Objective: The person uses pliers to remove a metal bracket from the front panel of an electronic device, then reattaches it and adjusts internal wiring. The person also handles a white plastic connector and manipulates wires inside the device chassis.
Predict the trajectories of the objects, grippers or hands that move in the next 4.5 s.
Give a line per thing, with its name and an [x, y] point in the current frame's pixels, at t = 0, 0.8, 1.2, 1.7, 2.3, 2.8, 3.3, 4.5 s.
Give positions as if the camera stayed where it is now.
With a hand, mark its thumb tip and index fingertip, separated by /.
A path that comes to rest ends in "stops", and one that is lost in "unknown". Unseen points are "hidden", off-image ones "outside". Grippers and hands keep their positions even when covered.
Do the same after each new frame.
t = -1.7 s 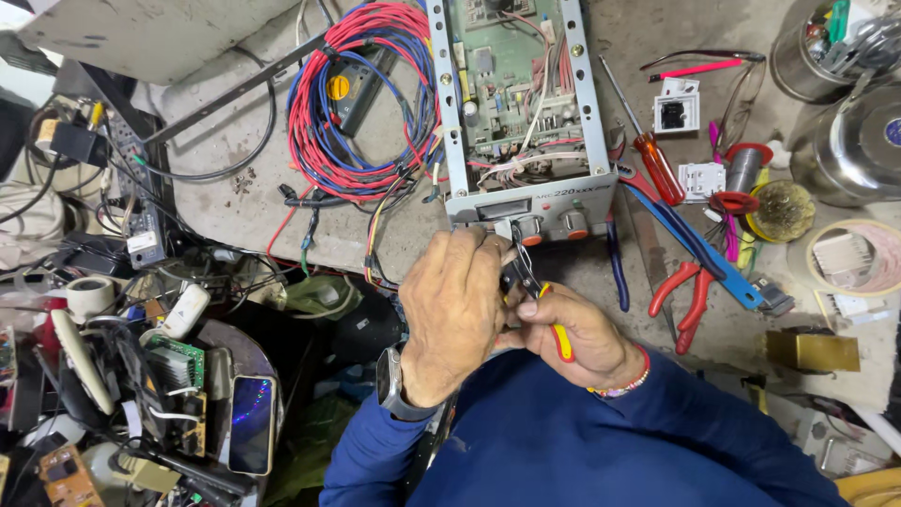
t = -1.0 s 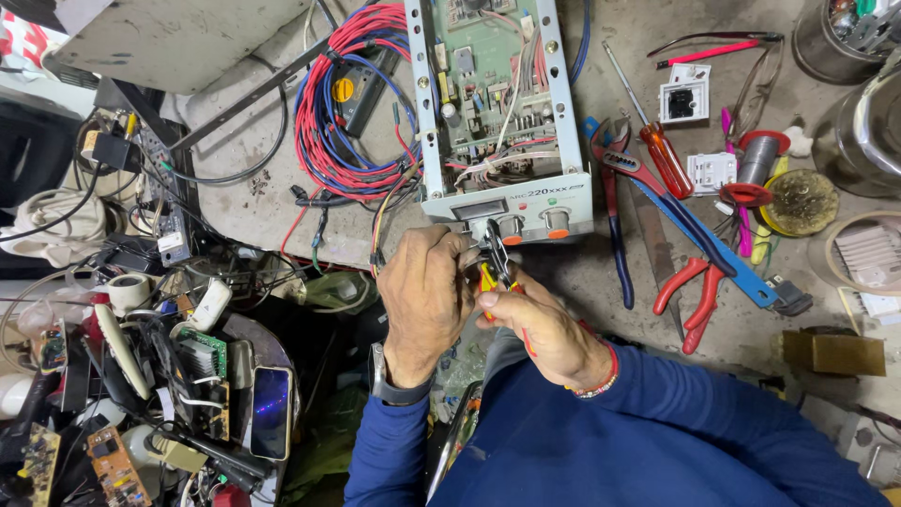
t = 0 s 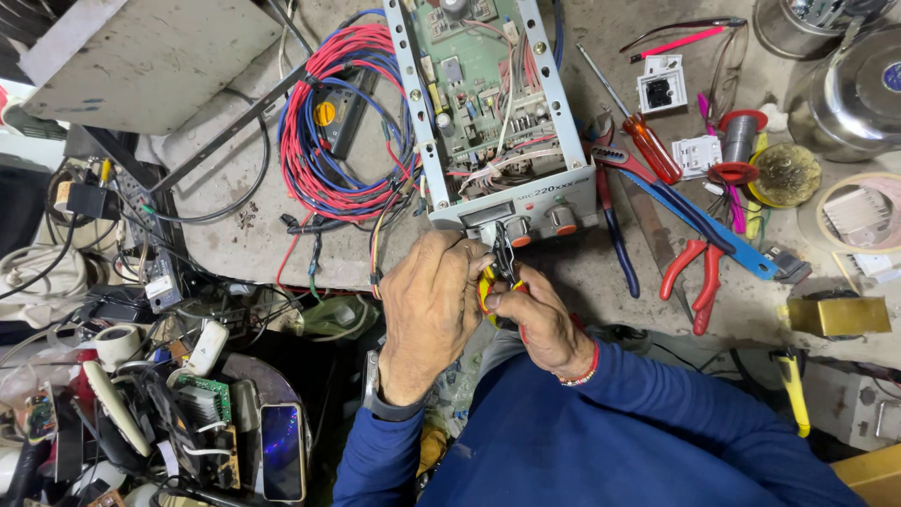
yellow and red handled cutting pliers: [501, 275] [517, 276] [505, 307] [580, 337] [610, 309] [605, 305] [618, 325] [552, 317]
left hand: [479, 270]/[476, 251] [492, 262]/[479, 248] [469, 252]/[462, 251] [527, 239]/[510, 246] [427, 384]/[418, 395] [417, 347]/[412, 352] [473, 240]/[424, 210] [461, 252]/[458, 213]
right hand: [497, 299]/[477, 282] [482, 286]/[485, 279] [489, 342]/[478, 305] [565, 366]/[540, 325] [613, 347]/[578, 305] [608, 335]/[579, 298] [610, 351]/[586, 310] [545, 337]/[572, 281]

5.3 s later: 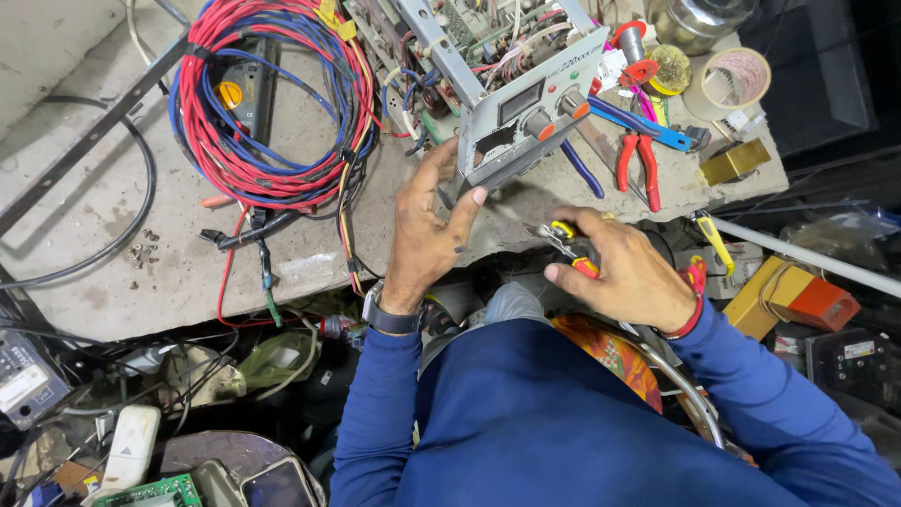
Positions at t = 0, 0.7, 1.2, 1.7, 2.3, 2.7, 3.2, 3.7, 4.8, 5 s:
yellow and red handled cutting pliers: [569, 246] [575, 148] [583, 147] stops
white plastic connector block with black centre: hidden hidden [566, 4] [607, 121] [496, 138] [502, 136] [492, 151] [485, 150] [516, 136] [517, 141]
left hand: [485, 189]/[462, 135] [486, 182]/[460, 139] [468, 159]/[462, 147] [475, 156]/[466, 135] [498, 179]/[484, 160] [494, 175]/[483, 160] [485, 192]/[464, 175] [488, 181]/[453, 156] [499, 174]/[451, 107] [503, 180]/[459, 110]
right hand: [556, 276]/[561, 222] [554, 167]/[581, 114] [537, 27]/outside [601, 149]/[642, 87] [512, 168]/[526, 131] [505, 172]/[530, 136] [515, 170]/[530, 141] [519, 176]/[529, 140] [493, 189]/[538, 134] [499, 186]/[548, 139]

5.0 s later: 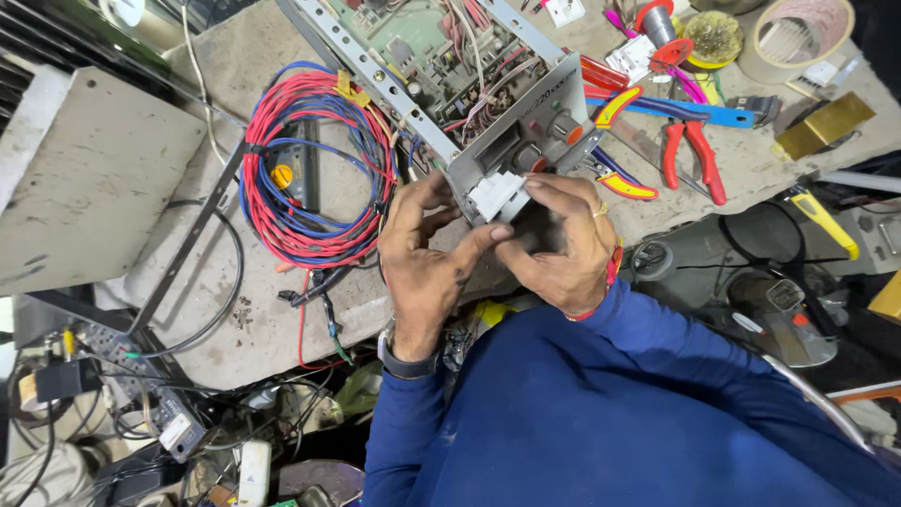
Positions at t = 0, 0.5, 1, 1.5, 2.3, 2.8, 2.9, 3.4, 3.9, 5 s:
white plastic connector block with black centre: [498, 196] [490, 200] [485, 203] [482, 205] [496, 199] [513, 188] [520, 203] [636, 29] hidden [606, 32]
left hand: [504, 227]/[447, 170] [477, 227]/[440, 180] [482, 228]/[436, 182] [480, 232]/[437, 185] [486, 225]/[450, 179] [449, 203]/[446, 177] [450, 205]/[449, 179] [488, 213]/[465, 173] [478, 214]/[465, 176] [486, 199]/[453, 173]
right hand: [506, 229]/[540, 180] [494, 238]/[540, 186] [495, 234]/[545, 185] [493, 232]/[542, 186] [494, 232]/[539, 186] [485, 228]/[541, 179] [499, 243]/[567, 191] [613, 49]/outside [631, 70]/[646, 42] [685, 119]/[695, 93]

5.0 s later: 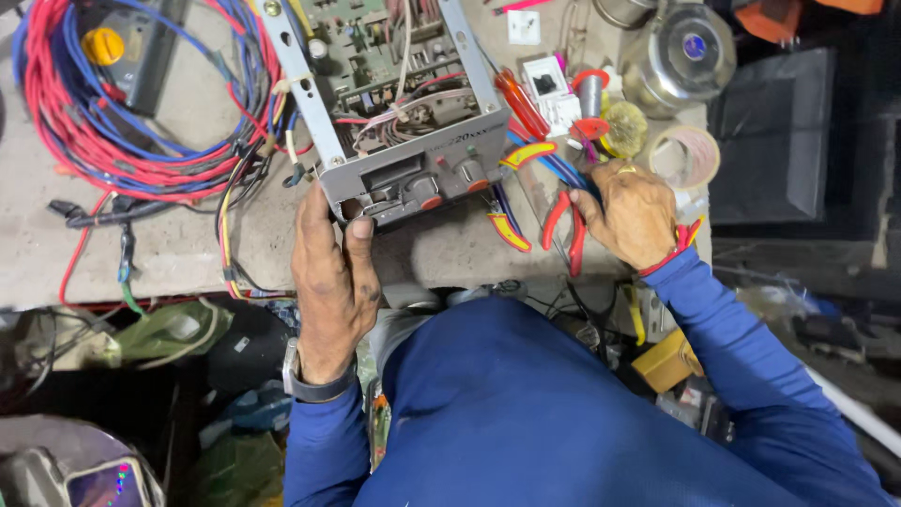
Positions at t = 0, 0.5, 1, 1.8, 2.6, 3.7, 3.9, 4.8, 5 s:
yellow and red handled cutting pliers: [512, 192] [512, 192] [512, 192] [512, 192] [529, 225] [334, 286] [325, 290] [330, 267] [337, 266]
left hand: [359, 216]/[330, 172] [348, 223]/[336, 180] [350, 229]/[335, 179] [382, 228]/[344, 188] [323, 227]/[331, 195] [324, 216]/[319, 203] [328, 208]/[339, 188] [289, 258]/[299, 205] [302, 251]/[299, 206]
right hand: [574, 198]/[590, 179] [571, 212]/[586, 194] [578, 204]/[594, 182] [510, 257]/[510, 152] [489, 277]/[504, 214] [414, 275]/[279, 277] [400, 290]/[272, 269] [379, 266]/[284, 246] [380, 268]/[291, 246]

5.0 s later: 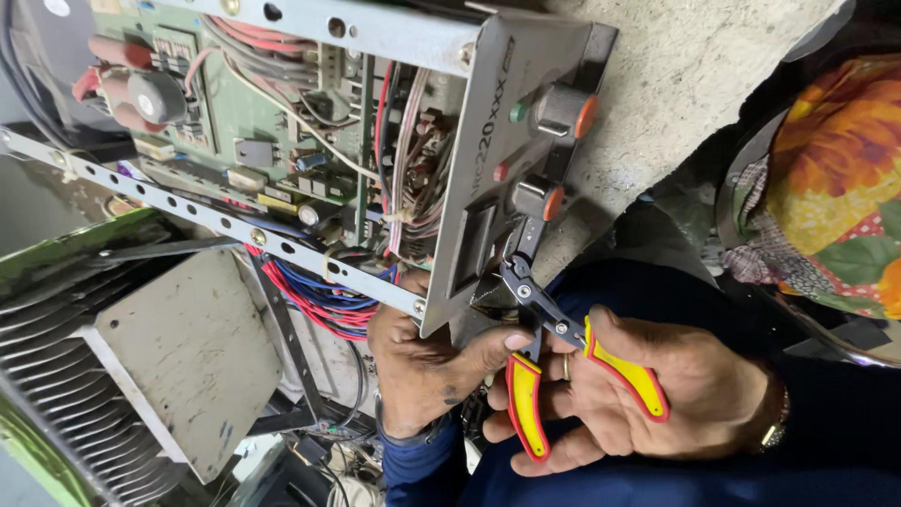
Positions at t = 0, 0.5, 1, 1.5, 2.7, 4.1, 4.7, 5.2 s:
yellow and red handled cutting pliers: [558, 338] [552, 338] [555, 335] [568, 327] [569, 352] [583, 351] [576, 337] [552, 324]
left hand: [518, 334]/[478, 291] [508, 301]/[476, 274] [507, 299]/[479, 272] [503, 293]/[475, 264] [511, 321]/[516, 321] [507, 302]/[544, 328] [508, 293]/[538, 315] [514, 311]/[523, 343]
right hand: [601, 305]/[504, 362] [597, 312]/[491, 359] [573, 284]/[499, 381] [625, 425]/[504, 400] [611, 295]/[506, 397] [598, 413]/[522, 375] [602, 390]/[504, 351] [519, 383]/[523, 382]

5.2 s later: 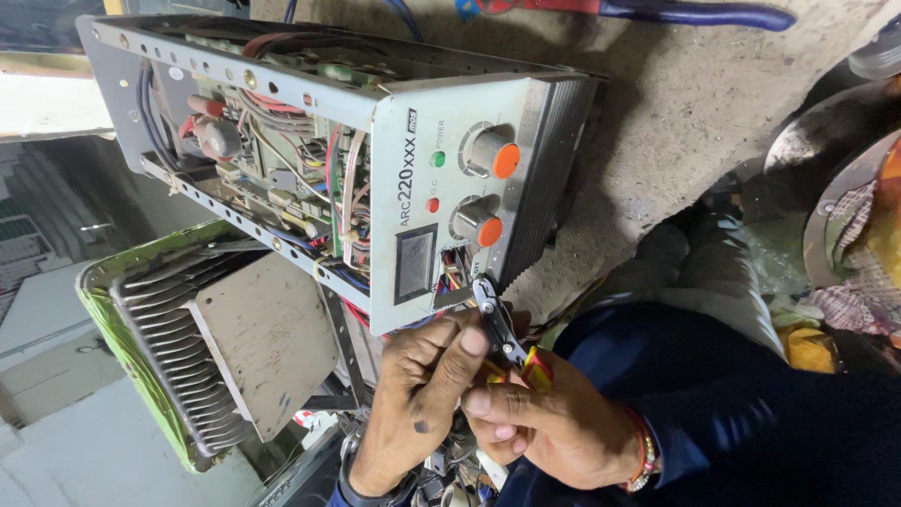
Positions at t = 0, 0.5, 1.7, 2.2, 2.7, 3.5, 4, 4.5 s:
yellow and red handled cutting pliers: [508, 348] [511, 352] [503, 339] [496, 349] [494, 342] [498, 361] [492, 347] [489, 358]
left hand: [476, 331]/[488, 362] [487, 315]/[509, 351] [481, 312]/[493, 344] [478, 305]/[490, 349] [481, 308]/[486, 345] [477, 310]/[487, 331] [480, 307]/[487, 336] [469, 328]/[484, 366]
right hand: [473, 397]/[482, 397] [512, 403]/[457, 376] [477, 395]/[469, 377] [501, 373]/[454, 358] [471, 405]/[464, 385] [531, 331]/[457, 368] [462, 407]/[451, 403] [467, 416]/[450, 389]

